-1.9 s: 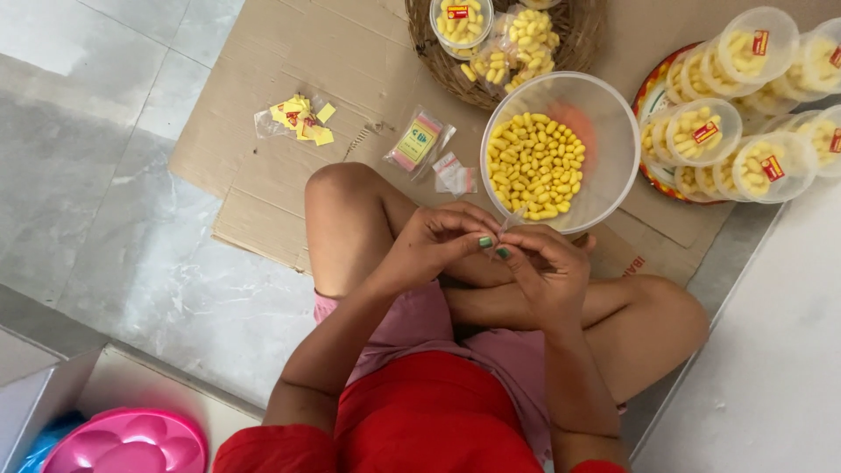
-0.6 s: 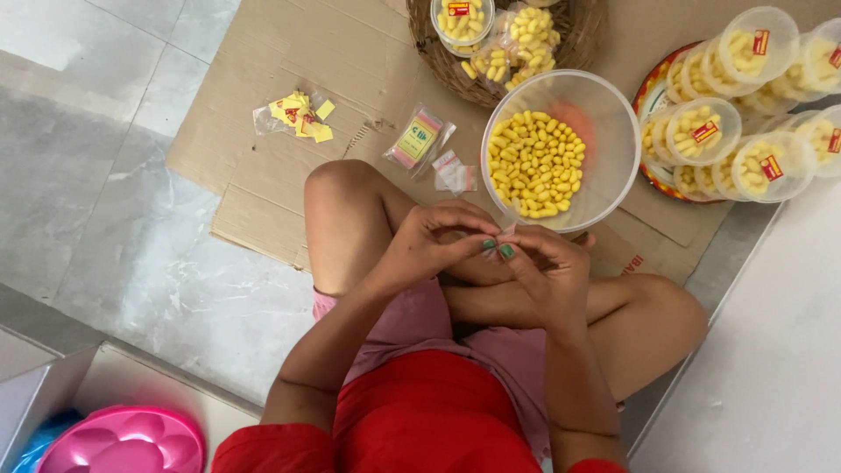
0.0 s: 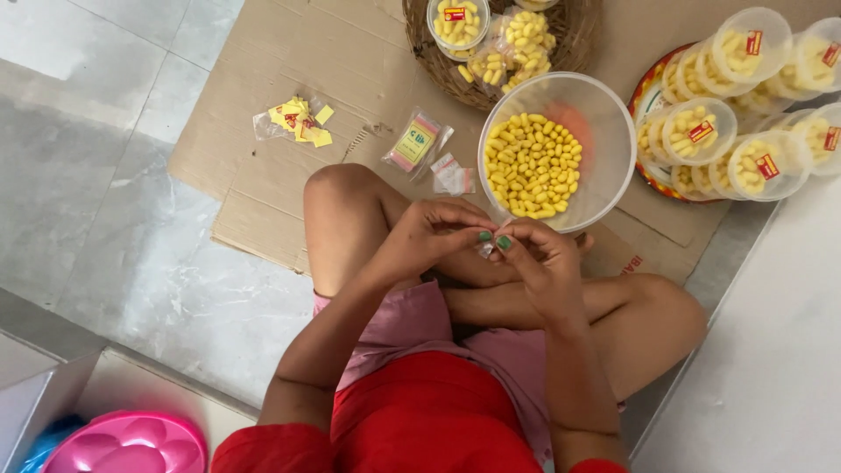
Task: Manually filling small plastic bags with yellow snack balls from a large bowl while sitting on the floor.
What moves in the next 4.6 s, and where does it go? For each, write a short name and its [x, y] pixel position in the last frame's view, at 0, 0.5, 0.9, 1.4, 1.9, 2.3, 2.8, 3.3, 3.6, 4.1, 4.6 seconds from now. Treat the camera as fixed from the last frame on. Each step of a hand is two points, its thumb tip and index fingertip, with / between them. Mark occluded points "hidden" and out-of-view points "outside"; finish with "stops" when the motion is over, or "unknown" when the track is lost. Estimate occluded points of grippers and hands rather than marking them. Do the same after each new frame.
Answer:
small clear plastic bag: [494, 239] [507, 218] [523, 206] [522, 200] [522, 189] [521, 188] [538, 181] [539, 186] [524, 186] [526, 187] [532, 194]
left hand: [484, 238]/[492, 230] [497, 246]/[503, 222] [505, 219]/[510, 210] [513, 213]/[516, 207] [511, 211]/[511, 208] [516, 210]/[523, 208] [527, 212]/[524, 197] [517, 196]/[520, 190] [504, 179]/[509, 172] [509, 185]/[521, 173] [520, 184]/[523, 185]
right hand: [502, 240]/[495, 243] [507, 231]/[501, 233] [522, 224]/[521, 222] [514, 215]/[521, 205] [540, 213]/[534, 197] [529, 211]/[529, 198] [528, 202]/[530, 197] [530, 198]/[532, 200] [522, 198]/[527, 200] [527, 196]/[539, 201] [523, 208]/[523, 195]

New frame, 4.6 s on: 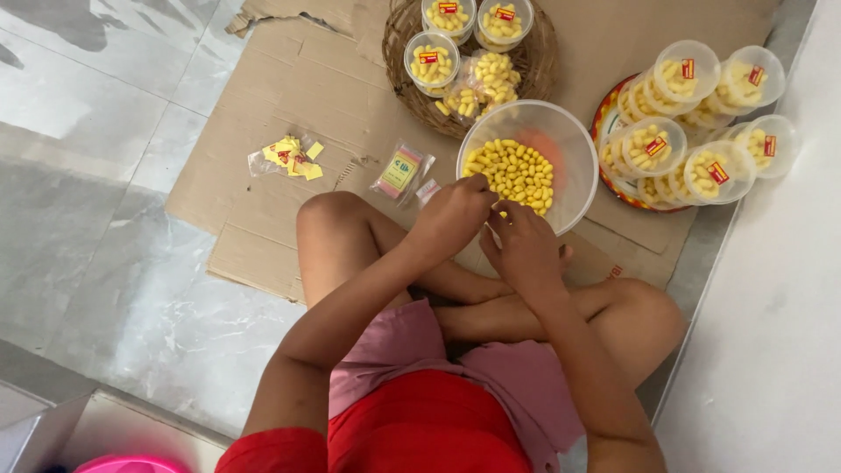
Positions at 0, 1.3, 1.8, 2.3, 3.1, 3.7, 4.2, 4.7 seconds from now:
small clear plastic bag: [495, 213] [502, 216] [496, 214] [499, 215] [507, 253] [501, 235] [505, 224] [501, 221]
left hand: [484, 205]/[486, 206] [490, 199]/[498, 196] [477, 190]/[485, 192] [476, 201]/[479, 171] [490, 234]/[498, 234] [483, 220]/[498, 217] [501, 245]/[492, 226] [498, 241]/[509, 203]
right hand: [489, 225]/[488, 214] [495, 227]/[490, 213] [501, 235]/[500, 230] [511, 223]/[511, 222] [514, 227]/[506, 229] [493, 237]/[497, 227] [513, 227]/[508, 231] [512, 227]/[505, 230]

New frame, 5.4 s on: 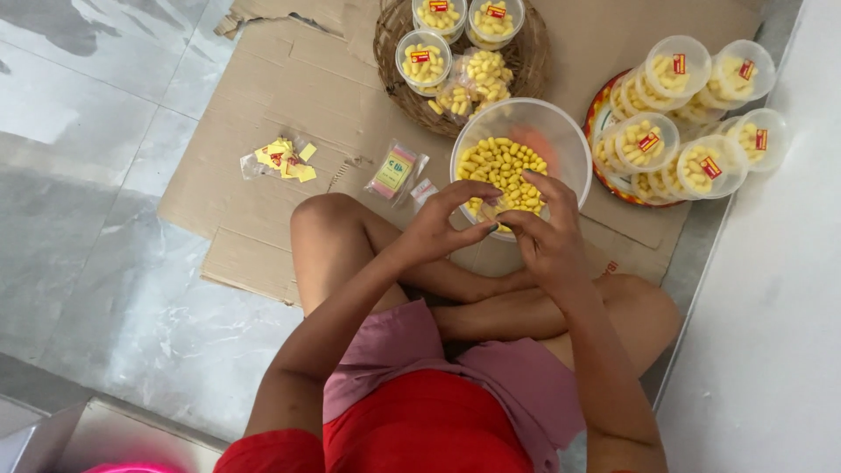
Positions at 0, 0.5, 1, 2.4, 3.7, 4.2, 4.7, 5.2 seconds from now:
small clear plastic bag: [490, 214] [487, 209] [481, 200] [461, 208] [464, 210] [471, 211] [484, 221] [487, 235]
left hand: [493, 229]/[499, 191] [494, 222]/[499, 188] [486, 216]/[490, 180] [478, 219]/[481, 188] [480, 220]/[482, 190] [487, 222]/[490, 190] [495, 231]/[500, 206] [500, 250]/[512, 220]
right hand: [506, 215]/[498, 216] [509, 210]/[494, 207] [539, 167]/[532, 154] [528, 188]/[526, 187] [510, 208]/[510, 197] [524, 203]/[516, 186] [523, 222]/[510, 219] [507, 254]/[504, 242]

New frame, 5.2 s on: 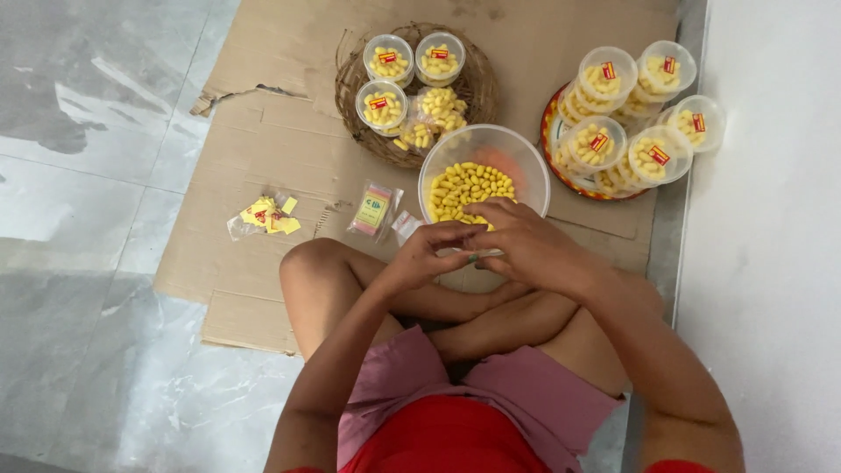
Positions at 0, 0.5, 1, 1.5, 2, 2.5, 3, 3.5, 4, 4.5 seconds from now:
small clear plastic bag: [460, 247] [465, 247] [466, 247] [461, 235] [445, 228] [434, 225] [441, 226] [443, 229] [444, 228] [456, 231]
left hand: [474, 259]/[481, 230] [473, 258]/[482, 231] [472, 260]/[482, 233] [462, 250]/[469, 221] [446, 237]/[451, 207] [435, 232]/[435, 201] [444, 235]/[446, 202] [447, 239]/[448, 204] [446, 237]/[447, 204] [456, 242]/[457, 210]
right hand: [480, 262]/[476, 251] [479, 257]/[483, 255] [481, 256]/[483, 261] [496, 230]/[490, 227] [498, 199]/[495, 198] [497, 197]/[491, 193] [495, 196]/[490, 194] [489, 203]/[490, 190] [478, 182]/[475, 176] [466, 216]/[458, 209]

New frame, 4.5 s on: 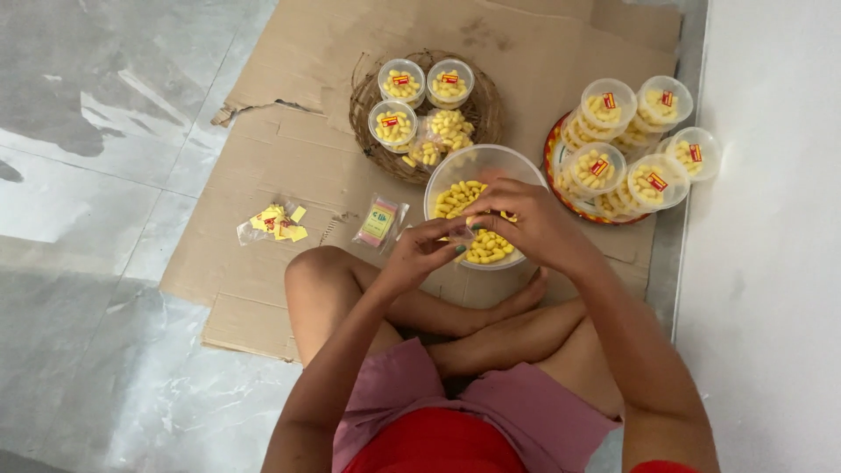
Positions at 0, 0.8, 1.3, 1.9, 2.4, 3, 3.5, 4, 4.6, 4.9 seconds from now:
small clear plastic bag: [463, 240] [461, 243] [458, 242] [445, 244] [437, 242] [443, 244] [445, 244] [447, 247] [455, 252] [457, 254]
yellow snack ball: [460, 259] [460, 262] [455, 259] [445, 259] [437, 258] [443, 259] [444, 260] [445, 263] hidden hidden
yellow snack ball: hidden hidden hidden hidden hidden hidden [495, 205] [470, 204] [464, 237] hidden
left hand: [462, 250]/[465, 221] [462, 254]/[466, 223] [459, 249]/[464, 219] [448, 254]/[451, 223] [441, 253]/[443, 222] [444, 253]/[449, 222] [446, 254]/[452, 225] [449, 257]/[453, 226] [456, 265]/[459, 233] [458, 264]/[460, 237]
right hand: [475, 223]/[467, 216] [480, 229]/[468, 228] [482, 232]/[475, 224] [512, 200]/[510, 201] [515, 199]/[515, 208] [511, 199]/[509, 207] [500, 211]/[495, 203] [481, 213]/[478, 203] [474, 244]/[467, 236] [472, 254]/[469, 247]

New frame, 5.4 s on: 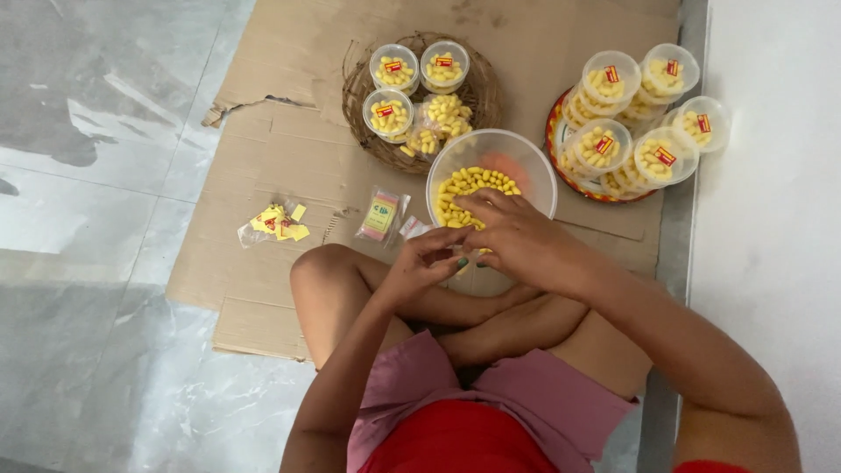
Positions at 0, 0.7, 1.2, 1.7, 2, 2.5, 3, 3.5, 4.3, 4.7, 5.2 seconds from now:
small clear plastic bag: [464, 255] [464, 258] [456, 249] [446, 241] [444, 239] [441, 236] [444, 235] [444, 235] [444, 238] [447, 246] [460, 252]
yellow snack ball: hidden hidden hidden hidden hidden hidden hidden hidden hidden [480, 182] [479, 222]
left hand: [465, 264]/[468, 233] [463, 264]/[467, 236] [453, 257]/[458, 223] [445, 246]/[447, 212] [441, 243]/[443, 210] [440, 241]/[441, 208] [443, 241]/[444, 209] [442, 240]/[443, 206] [442, 244]/[445, 210] [445, 250]/[448, 217] [459, 259]/[463, 225]
right hand: [486, 261]/[475, 252] [481, 265]/[476, 251] [503, 214]/[490, 206] [506, 187]/[503, 185] [492, 191]/[489, 183] [490, 174]/[483, 165] [476, 175]/[474, 173] [474, 185]/[471, 175] [474, 178]/[471, 174] [490, 187]/[483, 176] [500, 226]/[484, 214]

